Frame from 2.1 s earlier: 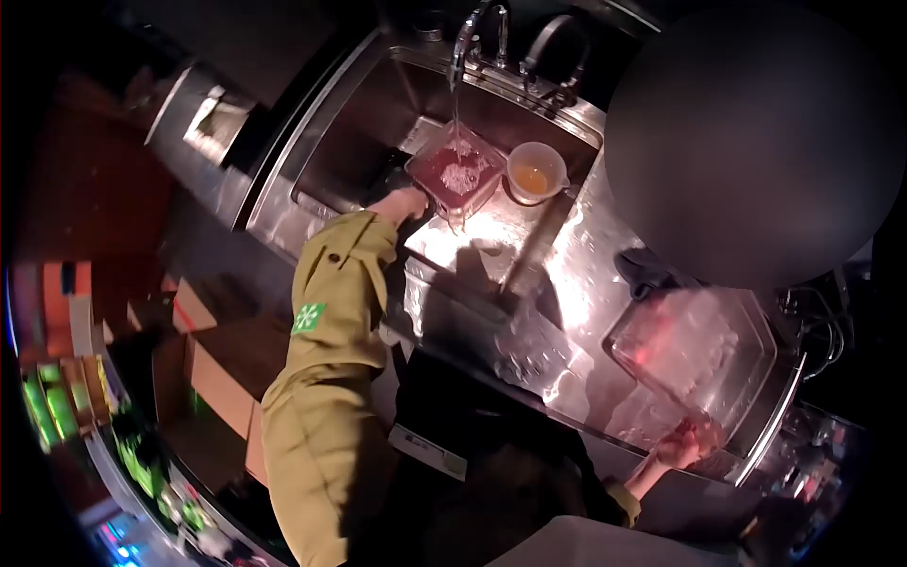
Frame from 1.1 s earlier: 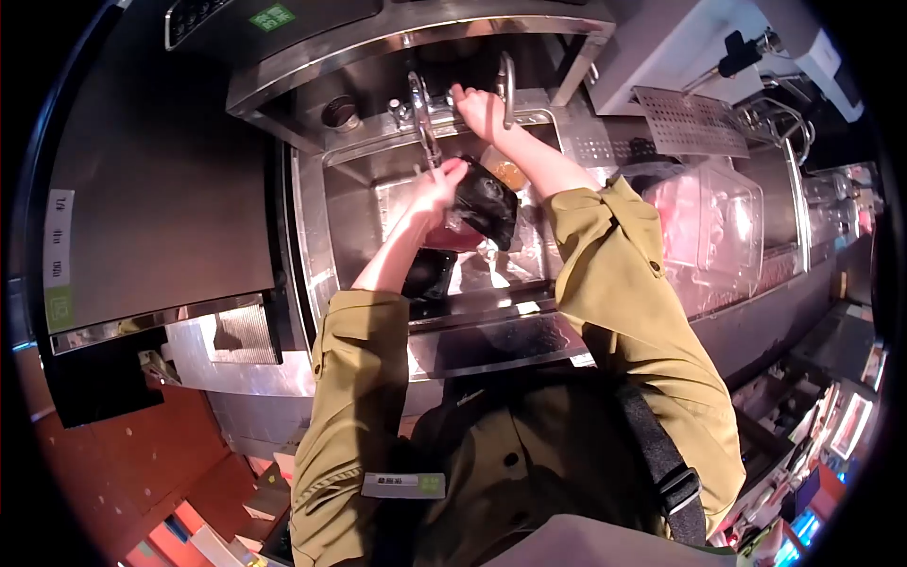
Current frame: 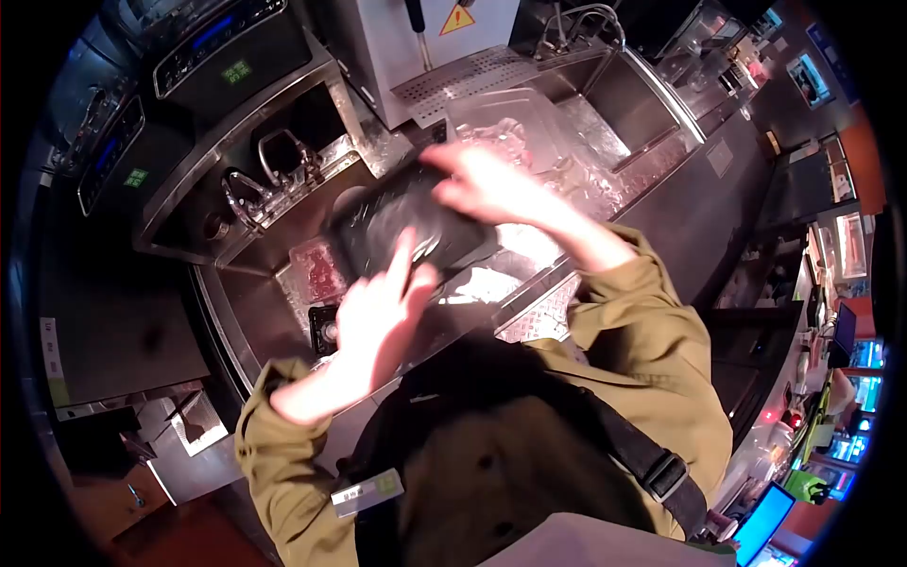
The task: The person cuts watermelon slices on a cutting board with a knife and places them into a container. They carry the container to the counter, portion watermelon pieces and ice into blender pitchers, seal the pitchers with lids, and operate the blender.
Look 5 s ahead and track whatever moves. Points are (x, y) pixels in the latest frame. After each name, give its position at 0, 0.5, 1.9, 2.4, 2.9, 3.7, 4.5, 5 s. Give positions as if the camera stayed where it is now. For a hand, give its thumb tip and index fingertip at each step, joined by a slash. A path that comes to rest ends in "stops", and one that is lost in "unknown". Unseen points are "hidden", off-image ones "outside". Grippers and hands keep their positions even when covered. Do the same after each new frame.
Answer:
black blender lid: (411, 227) (483, 149) hidden hidden hidden hidden hidden hidden
clear blender pitcher: (315, 269) (315, 269) (315, 269) (315, 269) (315, 269) (304, 280) (345, 278) (297, 281)
black blender lid: (326, 329) (326, 329) (326, 329) (326, 329) (326, 329) (304, 319) hidden hidden
left hand: (406, 291)/(413, 268) (512, 102)/(498, 81) unknown
right hand: (440, 191)/(425, 165) (541, 115)/(545, 86) unknown

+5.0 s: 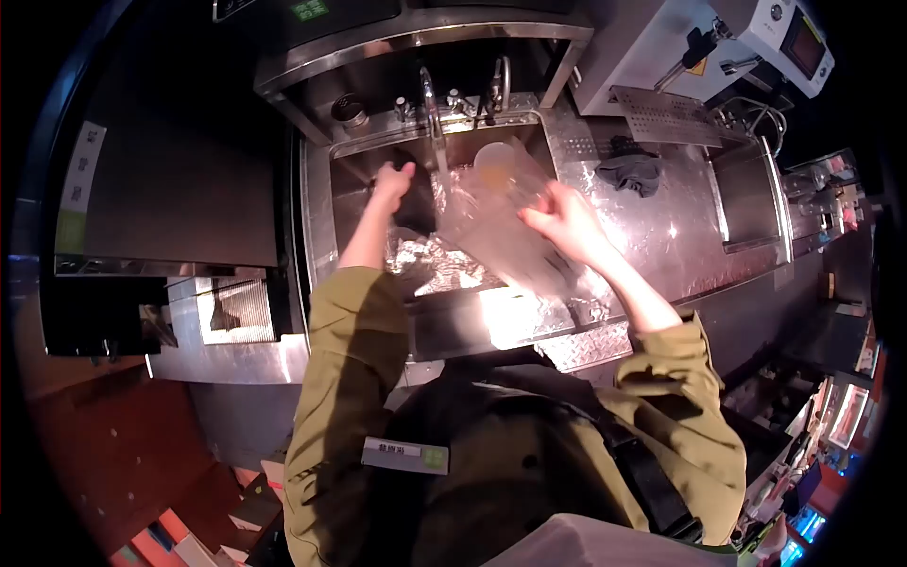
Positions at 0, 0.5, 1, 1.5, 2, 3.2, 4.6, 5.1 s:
clear blender pitcher: (503, 227) (459, 225) (599, 228) (786, 347) (815, 353) (866, 279) (860, 215) (860, 215)
black blender lid: hidden hidden hidden (699, 291) (822, 279) hidden hidden hidden
clear tub of watermelon slices: hidden hidden hidden hidden hidden (867, 242) (844, 222) (844, 225)
left hand: (413, 158)/(402, 161) (421, 133)/(427, 106) (446, 130)/(456, 110) (663, 253)/(631, 230) (812, 254)/(808, 252) (859, 277)/(858, 273) (851, 229)/(851, 230) (851, 233)/(851, 234)
right hand: (522, 212)/(542, 208) (437, 181)/(463, 185) (545, 216)/(557, 213) (788, 364)/(778, 365) (813, 361)/(811, 359) (863, 290)/(863, 288) (853, 222)/(852, 220) (851, 214)/(850, 212)

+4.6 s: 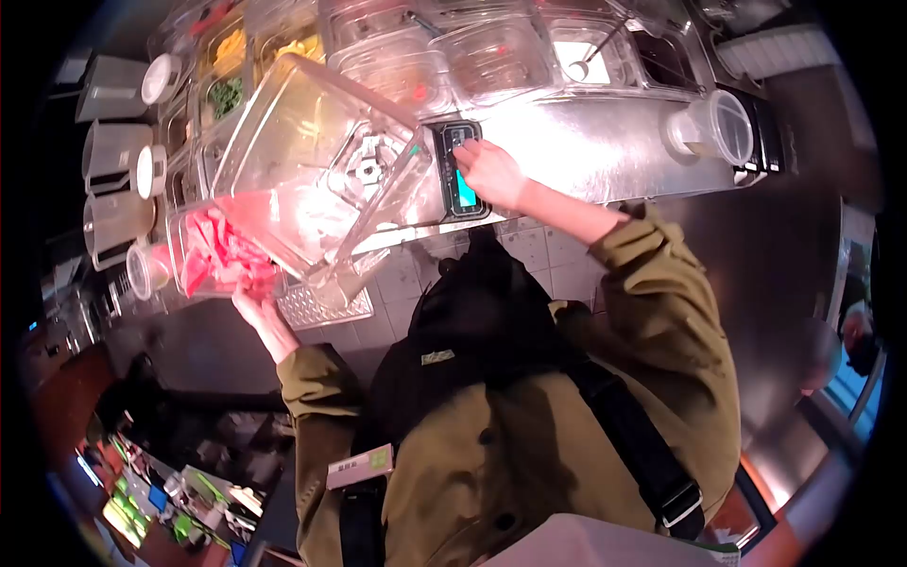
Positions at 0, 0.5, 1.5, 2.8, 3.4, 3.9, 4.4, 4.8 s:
clear tub of watermelon slices: (227, 249) (244, 255) (245, 254) (224, 289) (209, 295) (204, 303) (201, 278) (199, 280)
metal tongs: (261, 261) (261, 261) hidden (170, 252) (193, 135) (166, 252) (305, 121) (168, 261)
left hand: (244, 276)/(246, 278) (252, 291)/(247, 295) (254, 292)/(250, 294) (221, 382)/(204, 374) (216, 361)/(205, 363) (216, 371)/(204, 376) (198, 365)/(185, 364) (205, 367)/(185, 361)
right hand: (474, 180)/(466, 169) (431, 139)/(422, 131) (436, 168)/(433, 163) (167, 347)/(187, 314) (146, 236)/(145, 184) (149, 297)/(156, 271) (291, 157)/(300, 114) (170, 311)/(152, 300)

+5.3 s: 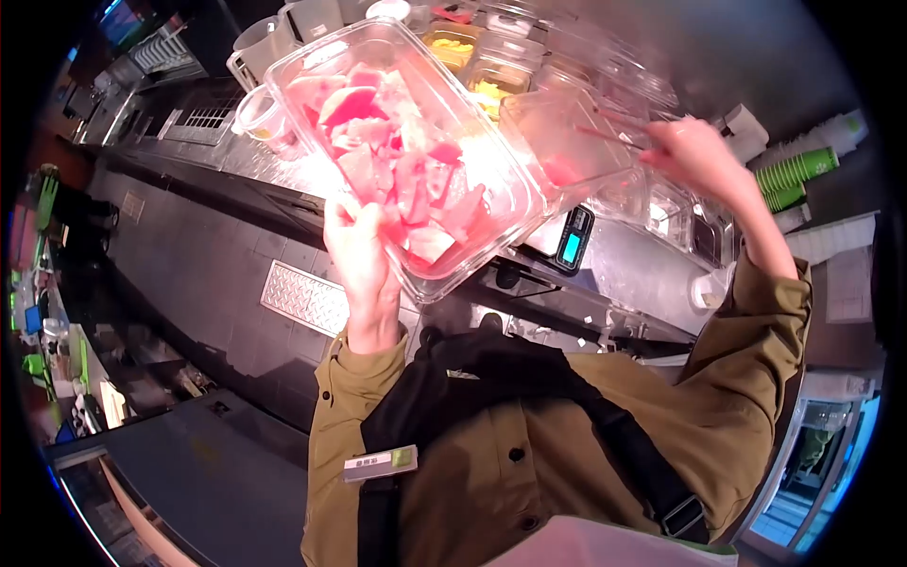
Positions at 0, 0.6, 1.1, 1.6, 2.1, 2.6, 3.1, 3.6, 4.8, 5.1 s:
clear tub of watermelon slices: (404, 156) (400, 156) (410, 146) (401, 161) (428, 136) (415, 163) (410, 157) (435, 164) stops
metal tongs: (616, 130) (451, 120) (644, 118) (492, 185) (604, 104) (560, 131) (546, 168) hidden (609, 124) (464, 239)
left hand: (379, 210)/(363, 190) (383, 209)/(364, 204) (383, 191)/(364, 173) (388, 203)/(360, 173) (389, 178)/(377, 175) (383, 196)/(375, 199) (386, 203)/(366, 187) (402, 203)/(387, 202) (392, 194)/(376, 196) (402, 215)/(381, 204)
right hand: (644, 162)/(650, 146) (473, 133)/(494, 117) (663, 155)/(671, 137) (492, 189)/(540, 200) (650, 138)/(654, 137) (614, 148)/(623, 147) (581, 185)/(601, 177) (674, 154)/(687, 154) (669, 148)/(683, 135) (486, 208)/(489, 197)

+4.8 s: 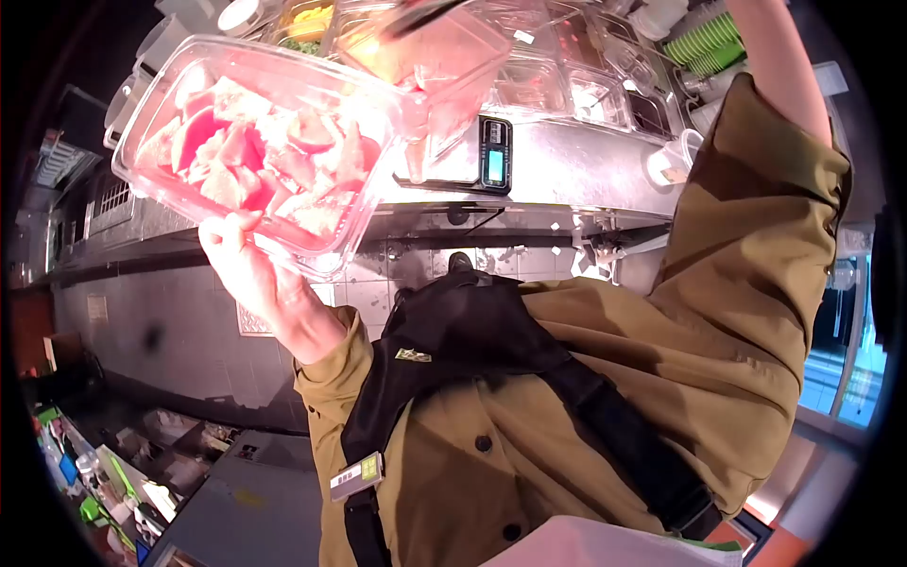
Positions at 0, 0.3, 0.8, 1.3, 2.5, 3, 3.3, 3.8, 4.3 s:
clear tub of watermelon slices: (262, 153) (253, 155) (260, 154) (207, 89) (590, 109) (634, 187) (661, 170) (611, 157) (611, 157)
metal tongs: (422, 17) (314, 231) (363, 100) outside (751, 169) (789, 188) (773, 126) outside hidden
clear round plastic cup: (673, 160) (673, 160) (673, 160) (673, 160) (673, 160) (749, 173) (724, 135) (445, 132) (276, 152)
left hand: (244, 212)/(232, 221) (255, 231)/(231, 231) (244, 213)/(225, 198) (132, 197)/(140, 156) (598, 109)/(594, 98) (614, 163)/(615, 157) (639, 137)/(638, 123) (434, 146)/(389, 152) (239, 141)/(235, 150)
right hand: (517, 10)/outside (323, 185)/(323, 171) (418, 94)/(399, 60) (595, 29)/(606, 23) (739, 177)/(736, 182) (772, 190)/(768, 197) (759, 143)/(754, 142) (541, 17)/(505, 9) (410, 43)/(412, 41)

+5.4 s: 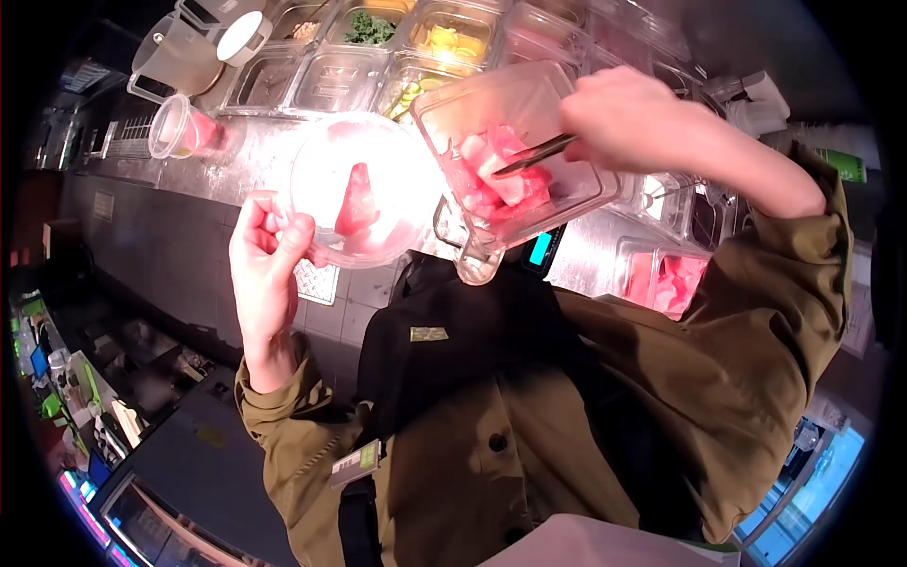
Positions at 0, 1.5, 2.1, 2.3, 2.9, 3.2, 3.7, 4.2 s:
clear blender pitcher: (513, 159) (513, 159) (513, 159) (513, 159) (479, 105) (442, 99) (299, 158) (262, 143)
metal tongs: (536, 153) hidden hidden (704, 286) hidden hidden hidden hidden
clear round plastic cup: (361, 191) (351, 182) (355, 169) (344, 171) (343, 146) (272, 162) (196, 155) (196, 132)
plastic cup with watermelon pieces: (184, 129) (184, 129) (184, 129) (184, 129) (184, 129) (184, 129) (184, 129) (160, 133)
left hand: (299, 211)/(295, 204) (311, 211)/(297, 208) (280, 195)/(282, 179) (284, 186)/(293, 180) (321, 181)/(311, 181) (260, 180)/(256, 177) (194, 165)/(195, 162) (143, 149)/(149, 142)
right hand: (579, 155)/(593, 138) (524, 143)/(532, 139) (763, 242)/(768, 222) (711, 309)/(720, 300) (526, 148)/(534, 110) (503, 134)/(524, 112) (304, 195)/(318, 193) (196, 206)/(207, 193)

